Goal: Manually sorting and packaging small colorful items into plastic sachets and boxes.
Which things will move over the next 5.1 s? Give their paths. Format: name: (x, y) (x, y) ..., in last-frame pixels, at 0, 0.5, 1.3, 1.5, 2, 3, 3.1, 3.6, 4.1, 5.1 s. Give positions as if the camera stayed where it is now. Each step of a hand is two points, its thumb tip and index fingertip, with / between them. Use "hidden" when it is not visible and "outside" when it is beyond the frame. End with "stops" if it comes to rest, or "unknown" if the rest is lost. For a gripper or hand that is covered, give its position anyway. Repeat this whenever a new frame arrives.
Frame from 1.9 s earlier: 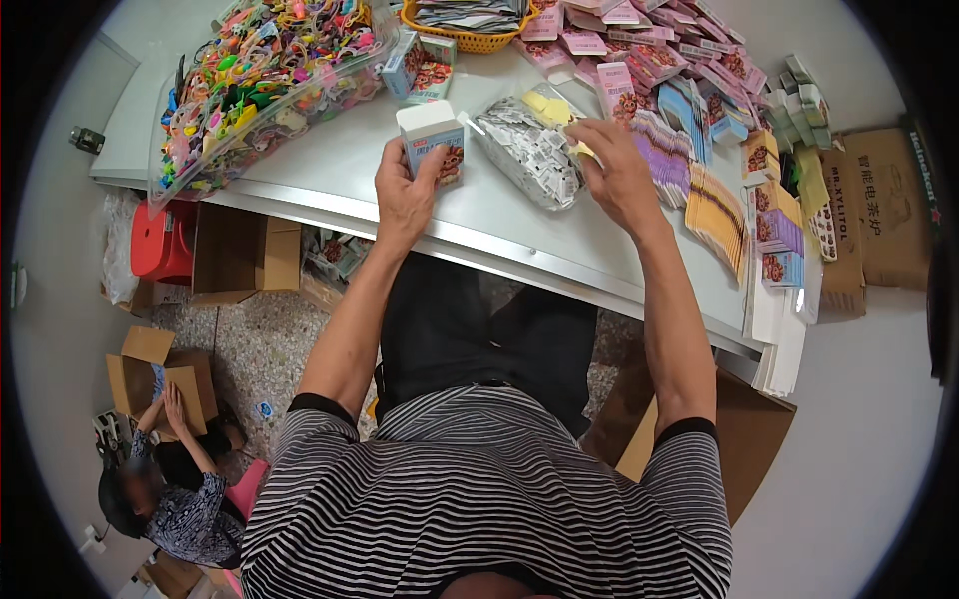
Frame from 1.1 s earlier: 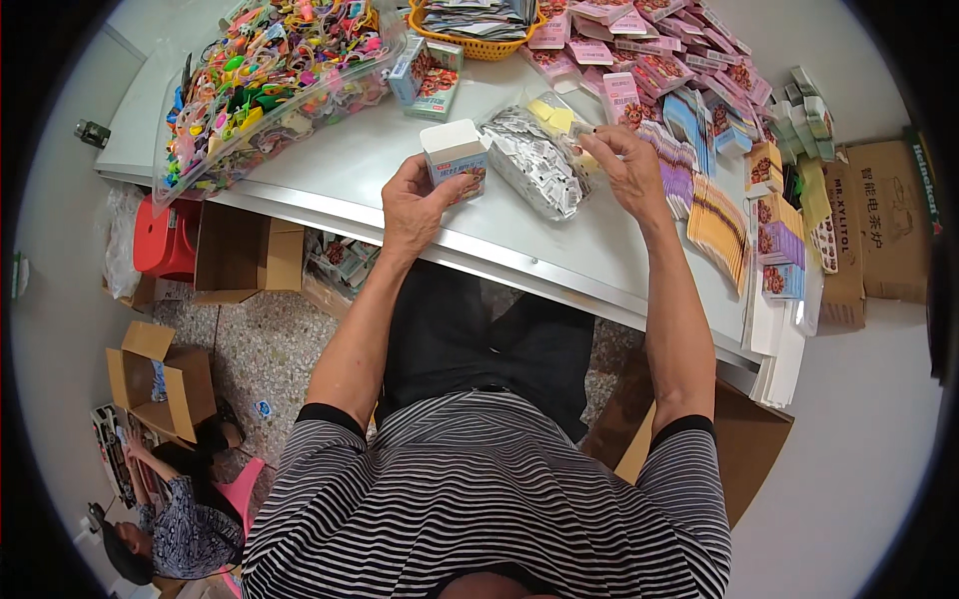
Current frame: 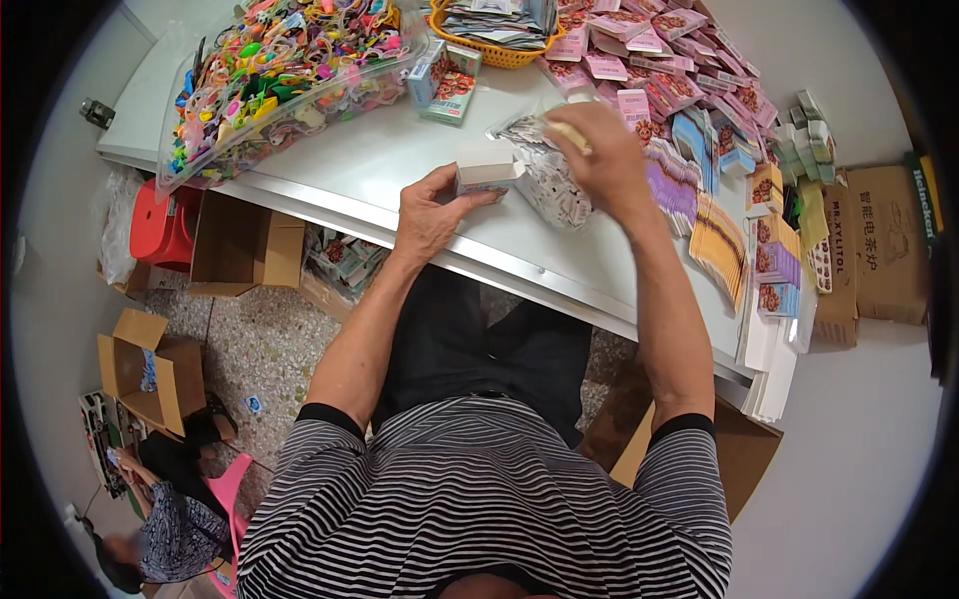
blue printed carton: (487, 172) (486, 163) (484, 161) (491, 161) (484, 163) (473, 161) (469, 156) (463, 153) (472, 157) (476, 169)
flat silver sachet: hidden hidden hidden hidden hidden hidden hidden outside outside (483, 132)
left hand: (489, 195)/(483, 169) (486, 194)/(480, 165) (488, 191)/(480, 162) (495, 190)/(488, 161) (486, 191)/(480, 163) (475, 191)/(470, 161) (471, 186)/(467, 157) (461, 183)/(454, 160) (474, 184)/(463, 154) (475, 194)/(473, 171)
right hand: (543, 145)/(544, 127) (587, 134)/(573, 109) (587, 135)/(593, 126) (590, 141)/(594, 137) (585, 133)/(596, 135) (493, 87)/(489, 79) (486, 30)/(483, 15) (468, 6)/outside outside (503, 136)/(500, 124)

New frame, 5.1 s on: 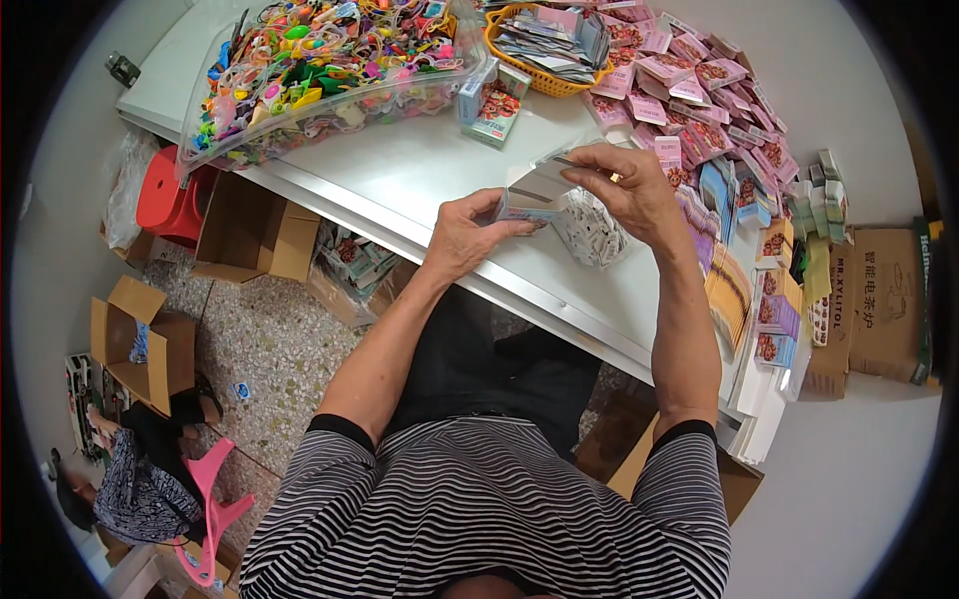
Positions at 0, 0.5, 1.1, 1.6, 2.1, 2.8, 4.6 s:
blue printed carton: (530, 202) (530, 201) (512, 201) (493, 196) (489, 181) (474, 179) (479, 193)
flat silver sachet: (551, 171) (532, 189) (507, 192) hidden hidden hidden hidden
small pink plastic toy: hidden hidden hidden hidden hidden (354, 57) (496, 167)
left hand: (527, 228)/(526, 204) (526, 230)/(526, 200) (513, 230)/(510, 201) (492, 223)/(488, 197) (486, 210)/(480, 185) (470, 208)/(467, 186) (490, 204)/(473, 181)
right hand: (571, 179)/(569, 165) (551, 192)/(547, 179) (532, 195)/(524, 185) (499, 184)/(500, 176) (465, 105)/(460, 87) (365, 61)/(374, 63) (511, 172)/(506, 183)

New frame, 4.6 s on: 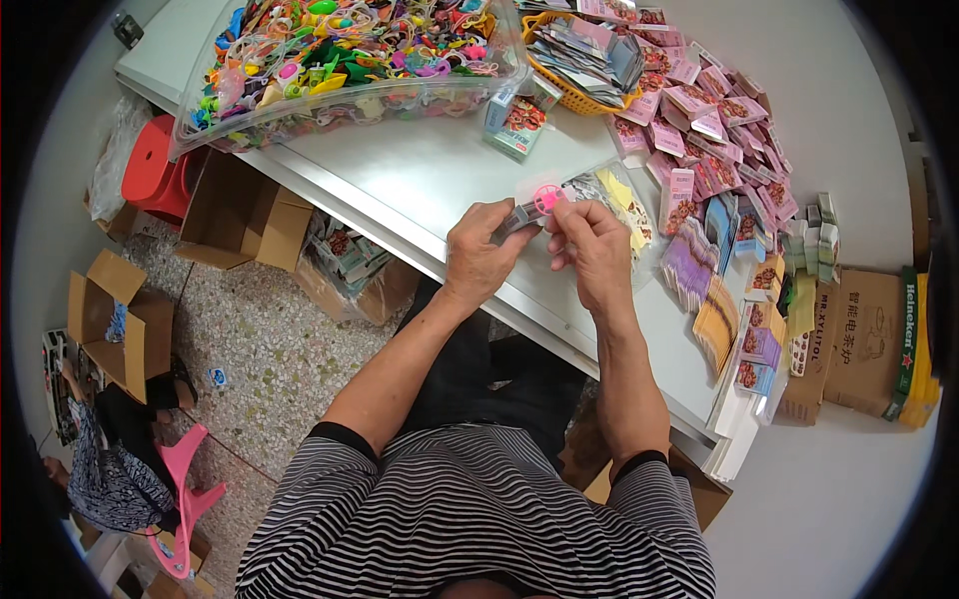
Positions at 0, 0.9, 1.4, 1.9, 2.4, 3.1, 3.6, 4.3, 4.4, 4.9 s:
blue printed carton: (520, 219) (541, 216) (530, 234) (534, 227) (530, 232) (527, 230) (521, 238) (557, 238) (582, 237) (758, 359)
left hand: (530, 232)/(515, 206) (532, 241)/(525, 209) (508, 254)/(514, 229) (504, 212)/(513, 205) (510, 221)/(518, 211) (503, 221)/(509, 204) (505, 224)/(512, 214) (530, 245)/(543, 230) (554, 242)/(566, 226) (567, 235)/(565, 201)
right hand: (563, 206)/(554, 215) (618, 217)/(606, 206) (563, 239)/(544, 231) (556, 234)/(546, 235) (549, 237)/(541, 224) (541, 251)/(545, 229) (542, 241)/(541, 225) (553, 258)/(563, 240) (576, 256)/(584, 241) (743, 369)/(757, 362)

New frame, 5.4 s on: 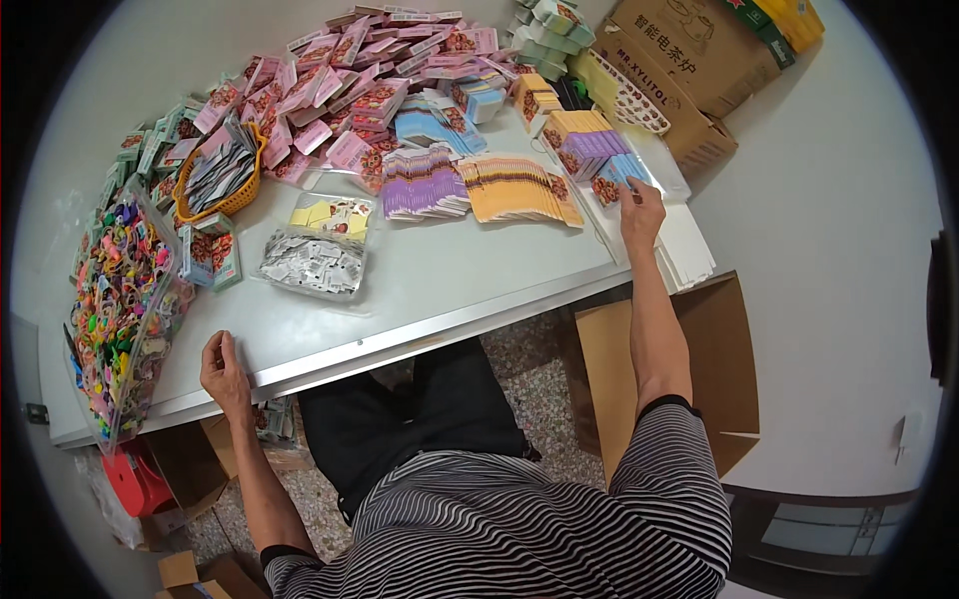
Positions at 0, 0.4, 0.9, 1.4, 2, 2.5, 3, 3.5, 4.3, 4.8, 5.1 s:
blue printed carton: (616, 184) (584, 174) (586, 187) (586, 187) (586, 187) (586, 187) (586, 187) (586, 187) hidden hidden hidden
blue printed carton: (195, 256) (195, 256) (195, 256) (195, 256) (195, 256) (177, 272) (162, 353) (302, 336) (611, 184) (606, 170) (601, 177)
left hand: (224, 336)/(223, 333) (208, 362)/(205, 358) (189, 365)/(193, 367) (205, 364)/(201, 363) (196, 296)/(187, 309) (184, 282)/(177, 293) (162, 371)/(168, 374) (267, 390)/(279, 384) (243, 327)/(243, 326) stops
right hand: (623, 184)/(630, 177) (586, 180)/(592, 172) (470, 197)/(469, 188) (255, 385)/(242, 368) (259, 473)/(240, 450) (422, 280)/(423, 281) (371, 316)/(373, 314) (315, 359)/(310, 317) (615, 198)/(627, 188) (605, 176)/(613, 168) (603, 181)/(611, 171)

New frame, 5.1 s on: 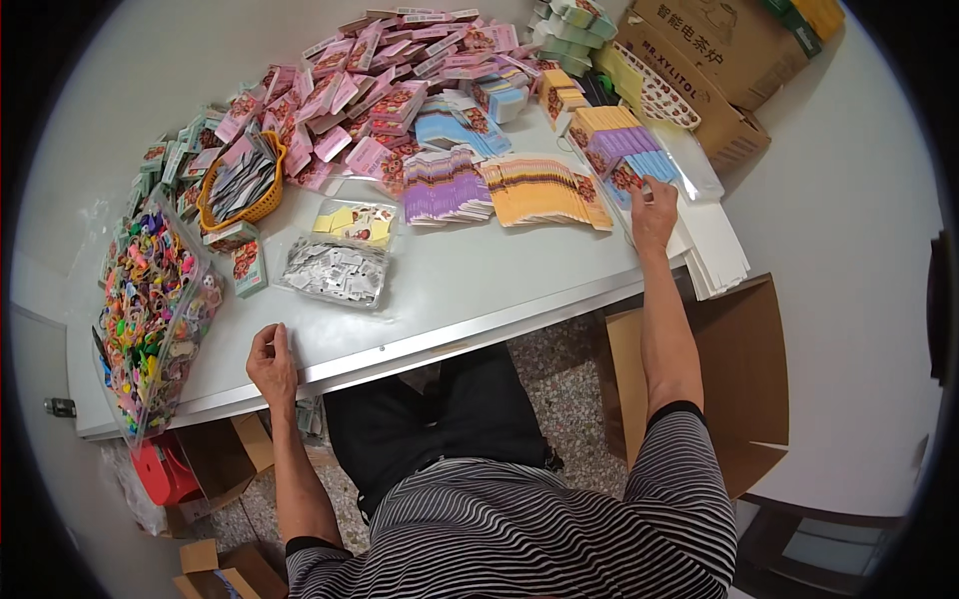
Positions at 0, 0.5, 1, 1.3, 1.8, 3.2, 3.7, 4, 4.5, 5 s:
blue printed carton: hidden hidden hidden hidden hidden hidden hidden hidden (460, 117) (425, 280)
left hand: (279, 328)/(279, 328) (254, 345)/(254, 344) (241, 322)/(229, 328) (270, 278)/(246, 291) (249, 290)/(226, 305) (248, 313)/(227, 325) (253, 297)/(228, 309) (258, 276)/(234, 287) (250, 270)/(227, 282) (290, 338)/(246, 315)
right hand: (634, 187)/(643, 176) (465, 268)/(466, 261) (471, 283)/(470, 281) (502, 264)/(502, 259) (473, 265)/(476, 262) (475, 287)/(477, 285) (485, 227)/(486, 227) (480, 135)/(496, 124) (465, 128)/(476, 120) (409, 266)/(410, 268)

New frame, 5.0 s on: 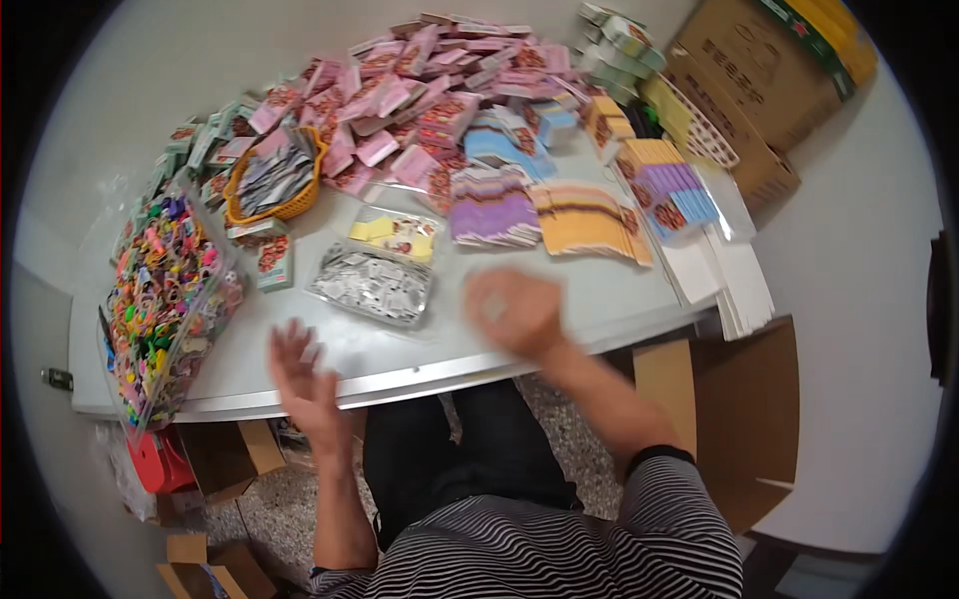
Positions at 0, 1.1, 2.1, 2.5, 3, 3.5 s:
blue printed carton: (493, 305) (432, 455) (424, 453) (430, 483) (435, 493) (434, 484)
left hand: (334, 357)/(280, 326) (431, 462)/(427, 444) (421, 465)/(394, 428) (420, 475)/(415, 462) (418, 472)/(418, 466) (417, 467)/(419, 459)
right hand: (475, 289)/(478, 292) (439, 473)/(442, 449) (440, 455)/(437, 419) (436, 471)/(435, 456) (443, 470)/(436, 455) (439, 463)/(429, 460)

